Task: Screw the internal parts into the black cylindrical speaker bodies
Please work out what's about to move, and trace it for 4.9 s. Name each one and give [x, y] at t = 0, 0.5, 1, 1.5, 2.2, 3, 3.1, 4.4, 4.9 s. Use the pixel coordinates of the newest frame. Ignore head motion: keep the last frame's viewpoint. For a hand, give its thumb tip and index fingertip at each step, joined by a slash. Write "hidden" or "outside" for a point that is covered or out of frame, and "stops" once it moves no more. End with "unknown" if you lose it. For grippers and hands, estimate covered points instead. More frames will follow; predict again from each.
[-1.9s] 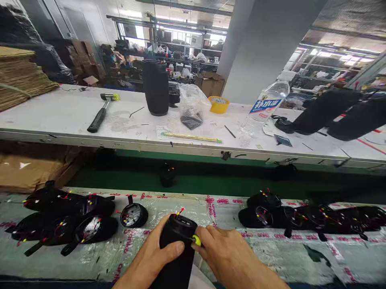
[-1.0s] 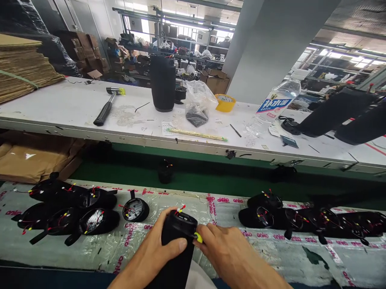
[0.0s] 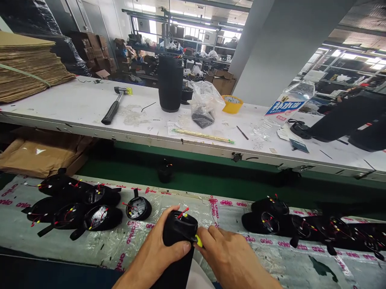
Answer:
black cylindrical speaker body with red wires: [176, 250] [176, 251] [174, 245] [171, 248] [172, 250] [171, 247] [172, 246] [168, 246] [167, 247]
yellow and black screwdriver: [199, 242] [197, 241] [206, 225] [193, 238] [195, 243] [191, 235] [191, 236] [193, 238] [193, 241]
left hand: [189, 243]/[181, 207] [186, 243]/[176, 210] [178, 231]/[180, 207] [183, 237]/[176, 205] [182, 242]/[177, 208] [173, 233]/[179, 210] [171, 232]/[179, 210] [177, 237]/[174, 205] [179, 239]/[174, 206]
right hand: [202, 243]/[200, 242] [208, 246]/[201, 247] [201, 231]/[203, 232] [193, 240]/[193, 239] [203, 244]/[197, 243] [189, 241]/[195, 236] [188, 242]/[194, 235] [201, 242]/[196, 242] [205, 245]/[197, 240]

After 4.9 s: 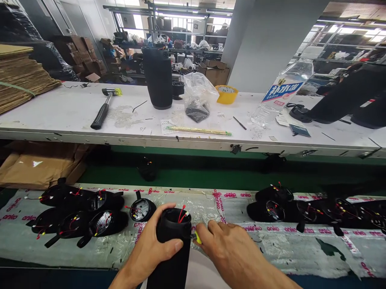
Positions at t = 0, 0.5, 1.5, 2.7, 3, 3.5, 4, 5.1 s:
yellow and black screwdriver: [198, 238] [199, 238] [201, 239] [196, 242] [195, 241] [198, 231] [189, 234] [187, 237]
left hand: [182, 240]/[176, 206] [180, 239]/[181, 208] [184, 241]/[180, 207] [183, 242]/[181, 208] [185, 237]/[179, 207] [178, 237]/[177, 204] [180, 231]/[166, 203] [177, 232]/[163, 205]
right hand: [211, 241]/[202, 237] [202, 237]/[201, 238] [215, 239]/[206, 241] [212, 241]/[203, 243] [212, 246]/[204, 248] [194, 234]/[199, 230] [195, 240]/[192, 240] [186, 240]/[189, 242]

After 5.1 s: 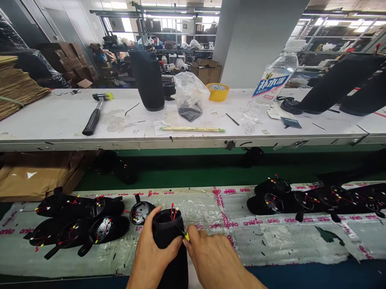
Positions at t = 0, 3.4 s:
black cylindrical speaker body with red wires: [171, 249] [174, 229]
yellow and black screwdriver: [188, 237] [193, 221]
left hand: [177, 233]/[162, 208] [176, 217]/[164, 190]
right hand: [187, 240]/[190, 242] [192, 224]/[190, 219]

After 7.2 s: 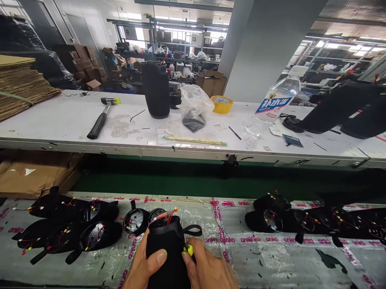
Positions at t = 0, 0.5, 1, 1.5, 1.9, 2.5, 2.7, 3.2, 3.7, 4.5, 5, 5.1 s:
black cylindrical speaker body with red wires: [167, 254] [165, 256] [168, 257] [174, 260] [176, 262] [174, 260] [174, 261] [174, 263] [175, 266] [173, 263] stops
yellow and black screwdriver: hidden [202, 251] [199, 251] [198, 250] [202, 254] [205, 242] [199, 245] [200, 246] [200, 249] stops
left hand: [163, 245]/[161, 217] [158, 236]/[158, 218] [162, 246]/[171, 221] [186, 255]/[177, 215] [186, 258]/[178, 217] [178, 247]/[179, 216] [180, 248]/[178, 217] [185, 252]/[180, 219] [188, 254]/[180, 219] [184, 250]/[178, 216] [184, 255]/[177, 218] [183, 254]/[176, 218]

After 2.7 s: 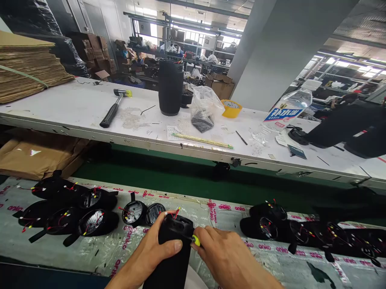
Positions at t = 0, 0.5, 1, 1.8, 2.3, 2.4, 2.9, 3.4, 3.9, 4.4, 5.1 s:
yellow and black screwdriver: [197, 241] [197, 242] [197, 245] [197, 243] [196, 245] [195, 245] [195, 246] [199, 241] [196, 240] [196, 244] [197, 249]
left hand: [180, 241]/[178, 212] [184, 245]/[180, 214] [187, 248]/[180, 214] [184, 243]/[179, 211] [184, 248]/[177, 212] [183, 247]/[177, 212] [187, 248]/[178, 213] [167, 242]/[180, 222] [173, 244]/[178, 210] [175, 248]/[176, 211] [177, 257]/[168, 210]
right hand: [198, 243]/[197, 242] [199, 243]/[198, 245] [216, 253]/[202, 251] [196, 242]/[197, 244] [201, 246]/[196, 246] [202, 248]/[197, 246] [213, 253]/[201, 254] [197, 241]/[199, 243] [196, 243]/[195, 243] [196, 243]/[194, 243] [209, 253]/[199, 250]

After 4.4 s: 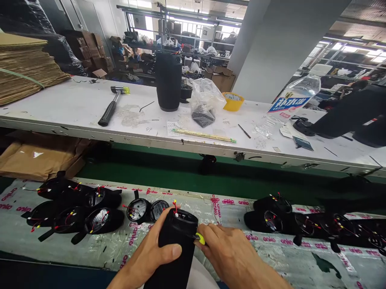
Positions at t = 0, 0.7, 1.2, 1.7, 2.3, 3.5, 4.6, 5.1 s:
black cylindrical speaker body with red wires: [174, 250] [175, 250] [175, 250] [177, 250] [175, 246] [172, 247] [171, 242] [176, 245]
yellow and black screwdriver: [201, 239] [202, 244] [202, 250] [203, 241] [199, 237] [195, 240] [195, 249] [195, 246]
left hand: [179, 244]/[179, 207] [182, 253]/[171, 206] [183, 257]/[173, 207] [185, 250]/[179, 207] [179, 237]/[181, 207] [182, 241]/[171, 207] [179, 239]/[166, 205] [186, 245]/[172, 206]
right hand: [201, 238]/[199, 239] [214, 248]/[204, 245] [219, 256]/[206, 252] [213, 243]/[205, 247] [199, 239]/[199, 239] [214, 248]/[202, 251] [205, 246]/[203, 235] [209, 247]/[202, 249]

